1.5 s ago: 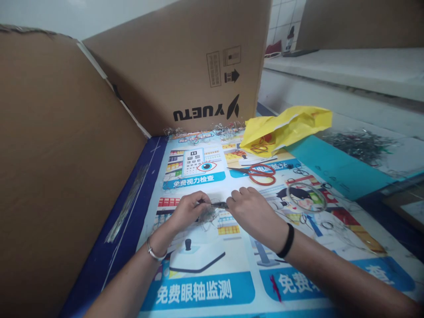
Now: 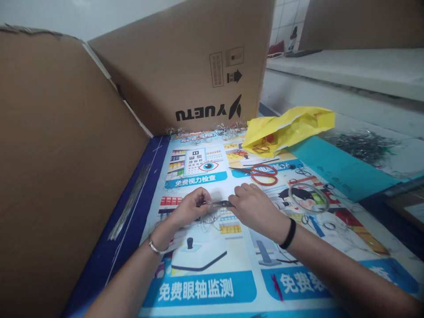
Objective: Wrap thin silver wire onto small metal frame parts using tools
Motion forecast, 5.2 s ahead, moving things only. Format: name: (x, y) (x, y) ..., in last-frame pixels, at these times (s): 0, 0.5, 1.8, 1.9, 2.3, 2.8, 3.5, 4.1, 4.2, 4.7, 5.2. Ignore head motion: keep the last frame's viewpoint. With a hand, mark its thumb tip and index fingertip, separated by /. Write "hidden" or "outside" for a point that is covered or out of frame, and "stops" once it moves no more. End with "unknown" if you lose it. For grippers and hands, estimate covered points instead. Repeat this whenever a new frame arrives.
left hand: (212, 207)/(209, 202) (210, 206)/(210, 201) (212, 206)/(209, 202) (212, 207)/(209, 202) (212, 206)/(209, 202) (210, 206)/(209, 202) (212, 204)/(209, 201) (210, 200)/(206, 198) (210, 200)/(206, 197) (211, 202)/(209, 199) (207, 199)/(207, 197)

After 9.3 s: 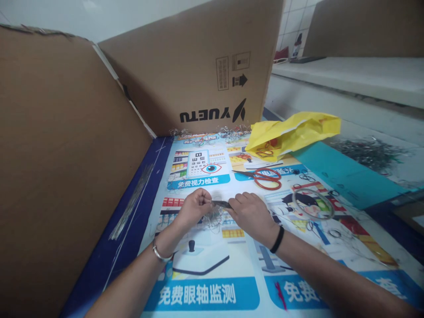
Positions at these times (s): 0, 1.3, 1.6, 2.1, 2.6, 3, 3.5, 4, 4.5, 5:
right hand: (227, 208)/(233, 208) (230, 210)/(234, 209) (232, 212)/(237, 211) (230, 209)/(235, 208) (235, 205)/(236, 208) (231, 205)/(236, 205) (235, 203)/(237, 206) (232, 206)/(237, 205) (229, 209)/(235, 208) (228, 208)/(234, 207)

